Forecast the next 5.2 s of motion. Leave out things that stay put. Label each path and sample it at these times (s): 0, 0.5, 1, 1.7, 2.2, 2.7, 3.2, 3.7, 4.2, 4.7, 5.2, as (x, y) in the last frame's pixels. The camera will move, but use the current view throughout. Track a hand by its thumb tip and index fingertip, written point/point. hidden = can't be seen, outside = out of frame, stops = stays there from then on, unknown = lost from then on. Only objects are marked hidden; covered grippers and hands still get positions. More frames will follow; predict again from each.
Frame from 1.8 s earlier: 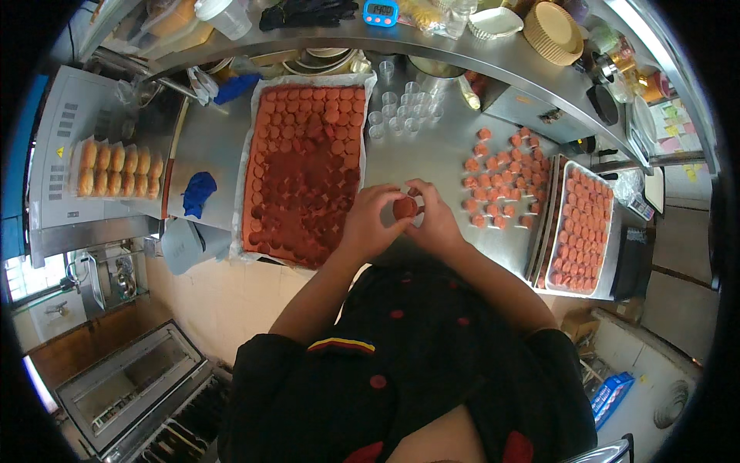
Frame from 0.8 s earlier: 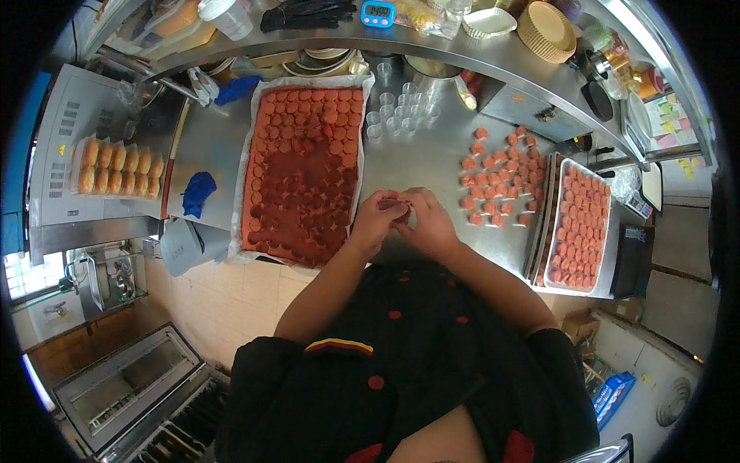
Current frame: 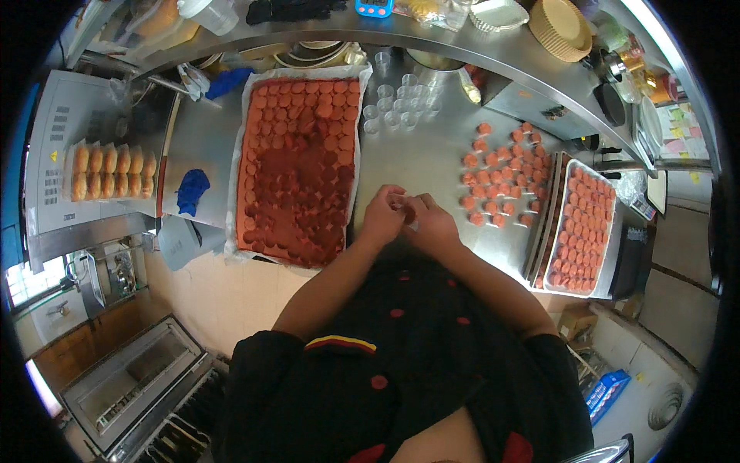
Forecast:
red cake round: (406, 212) hidden hidden (460, 189) stops
small clear plastic cup: (410, 220) (442, 169) (449, 178) (459, 193) stops
red cake round: hidden hidden (328, 171) (392, 204) (395, 220) (397, 221) (407, 217) (459, 160) (464, 160) stops
small clear plastic cup: hidden hidden (408, 149) (410, 206) (407, 223) (403, 228) (411, 224) (457, 164) (462, 163) stops
red cake round: hidden hidden hidden hidden hidden hidden hidden hidden hidden (373, 175) (410, 208)
small clear plastic cup: hidden hidden hidden hidden hidden hidden hidden hidden (440, 127) (428, 191) (420, 209)
left hand: (408, 208)/(401, 193) (340, 166)/(331, 161) (331, 171)/(325, 167) (394, 211)/(391, 188) (399, 211)/(392, 191) (402, 211)/(397, 198) (410, 210)/(400, 199) (380, 216)/(373, 204) (332, 151)/(323, 147) (383, 183)/(376, 167) (410, 217)/(406, 196)
right hand: (406, 225)/(405, 203) (440, 176)/(443, 154) (410, 160)/(411, 152) (398, 214)/(402, 187) (396, 228)/(400, 202) (400, 232)/(394, 209) (409, 230)/(407, 210) (462, 167)/(462, 150) (439, 136)/(439, 131) (420, 202)/(429, 173) (408, 221)/(415, 184)

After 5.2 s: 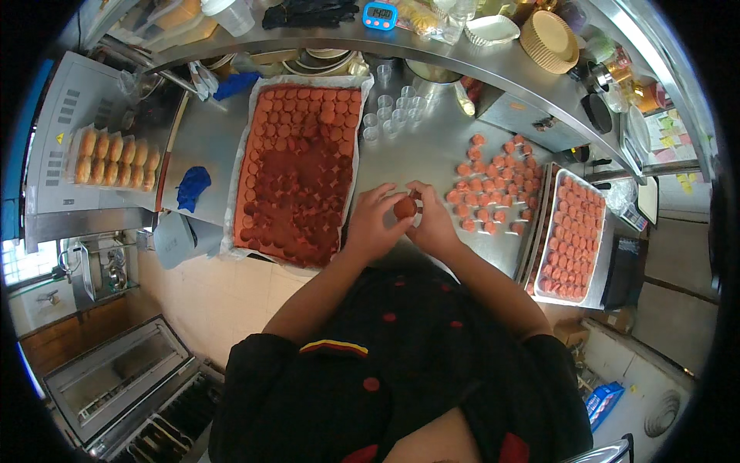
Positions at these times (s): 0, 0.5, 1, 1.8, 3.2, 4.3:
red cake round: (405, 208) (394, 215) (400, 215) (410, 194) hidden hidden
small clear plastic cup: (414, 210) (401, 224) (404, 222) (409, 200) hidden hidden
red cake round: hidden hidden hidden hidden (391, 191) (398, 208)
left hand: (405, 216)/(402, 196) (397, 210)/(394, 198) (402, 204)/(404, 200) (401, 202)/(393, 186) (396, 199)/(387, 174) (406, 210)/(402, 196)
right hand: (403, 222)/(410, 186) (394, 228)/(390, 203) (399, 222)/(396, 197) (414, 204)/(411, 185) (396, 209)/(406, 178) (399, 224)/(397, 196)

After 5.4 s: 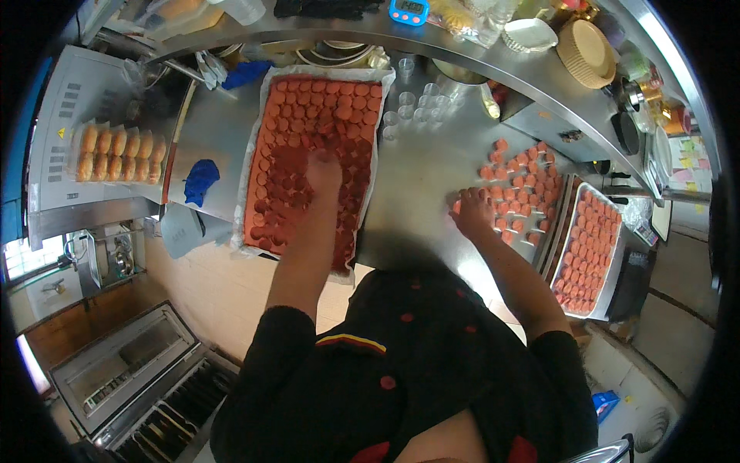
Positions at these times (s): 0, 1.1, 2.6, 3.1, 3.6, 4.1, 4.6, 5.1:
red cake round: hidden (379, 184) (376, 238) (400, 242) (428, 248) (447, 224) (467, 169) (470, 168)
small clear plastic cup: hidden (422, 202) (384, 247) (400, 245) (430, 251) (448, 228) (465, 172) (467, 172)
left hand: (334, 154)/(322, 151) (374, 184)/(377, 174) (391, 231)/(391, 224) (347, 215)/(345, 209) (334, 215)/(329, 207) (316, 206)/(315, 199) (301, 222)/(300, 211) (303, 220)/(301, 215)
right hand: (455, 210)/(461, 191) (413, 215)/(428, 181) (383, 254)/(379, 228) (397, 250)/(403, 231) (423, 255)/(432, 236) (439, 228)/(446, 212) (465, 171)/(468, 155) (433, 232)/(434, 217)

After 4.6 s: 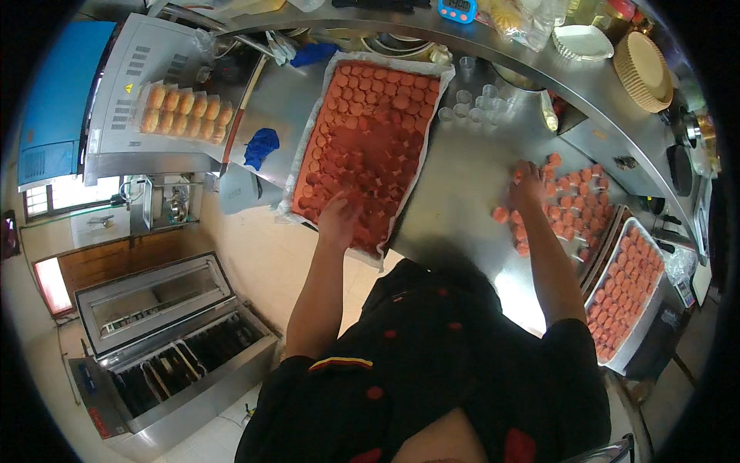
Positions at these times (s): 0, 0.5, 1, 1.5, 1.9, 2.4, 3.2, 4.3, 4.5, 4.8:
small clear plastic cup: hidden hidden hidden hidden hidden hidden hidden (452, 119) (453, 124) (454, 165)
left hand: (344, 199)/(345, 189) (348, 198)/(347, 194) (337, 197)/(342, 190) (339, 201)/(340, 194) (350, 189)/(344, 181) (351, 191)/(350, 179) (338, 188)/(333, 179) (356, 168)/(361, 155) (367, 142)/(364, 134) (374, 134)/(363, 123)
right hand: (516, 178)/(520, 162) (469, 233)/(472, 219) (429, 256)/(433, 242) (427, 249)/(430, 236) (439, 247)/(442, 234) (444, 244)/(447, 231) (444, 247)/(448, 235) (458, 148)/(460, 129) (455, 137)/(457, 130) (456, 175)/(459, 173)

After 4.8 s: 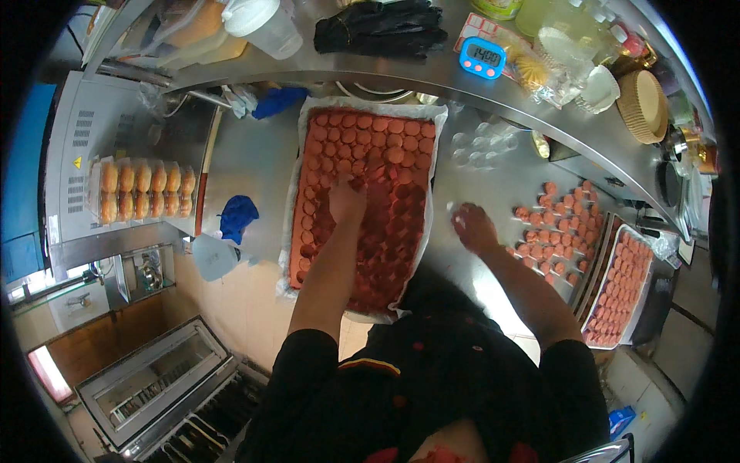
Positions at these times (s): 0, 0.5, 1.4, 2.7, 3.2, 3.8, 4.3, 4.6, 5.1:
red cake round: hidden (357, 230) (415, 303) (437, 275) (502, 238) stops
small clear plastic cup: (453, 211) (450, 261) (434, 291) (438, 280) (499, 240) stops
red cake round: hidden hidden hidden hidden hidden (376, 171) (450, 245) (452, 272) (443, 284)
small clear plastic cup: hidden hidden hidden hidden hidden (508, 154) (465, 256) (463, 273) (450, 291)
left hand: (363, 189)/(348, 177) (366, 231)/(356, 216) (418, 293)/(415, 271) (438, 261)/(433, 245) (396, 240)/(391, 232) (376, 178)/(371, 161) (444, 250)/(439, 230) (448, 273)/(449, 259) (445, 273)/(443, 256)
right hand: (456, 221)/(458, 217) (444, 269)/(455, 241) (420, 289)/(429, 259) (436, 284)/(436, 263) (497, 238)/(501, 221) (506, 159)/(508, 151) (457, 262)/(471, 233) (448, 275)/(459, 247) (435, 290)/(443, 271)

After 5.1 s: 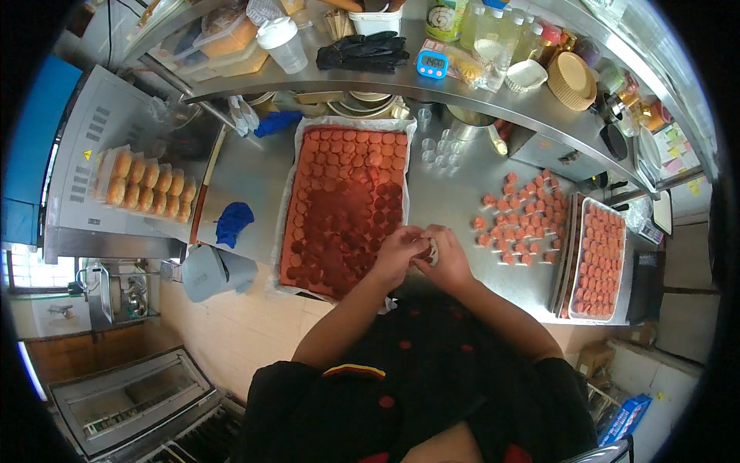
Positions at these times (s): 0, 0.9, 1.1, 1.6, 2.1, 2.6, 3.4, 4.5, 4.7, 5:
red cake round: (423, 247) (431, 247) (474, 199) (499, 180) stops
small clear plastic cup: (430, 251) (434, 255) (472, 202) (485, 192) (496, 183) stops
red cake round: hidden hidden hidden hidden (367, 180) (365, 238) (422, 237) (418, 239) (417, 238) (457, 211)
small clear plastic cup: hidden hidden hidden hidden hidden (438, 174) (434, 241) (423, 246) (421, 245) (456, 215)
left hand: (424, 243)/(422, 231) (431, 246)/(428, 234) (419, 236)/(415, 228) (369, 195)/(362, 188) (373, 190)/(362, 182) (375, 243)/(366, 230) (421, 239)/(414, 215) (420, 233)/(420, 228) (423, 235)/(420, 229) (401, 214)/(398, 217)
right hand: (417, 257)/(421, 233) (431, 260)/(431, 240) (469, 199)/(472, 194) (463, 182)/(462, 167) (452, 195)/(456, 181) (433, 185)/(440, 167) (419, 251)/(426, 222) (426, 252)/(422, 227) (426, 248)/(423, 228) (458, 216)/(459, 204)

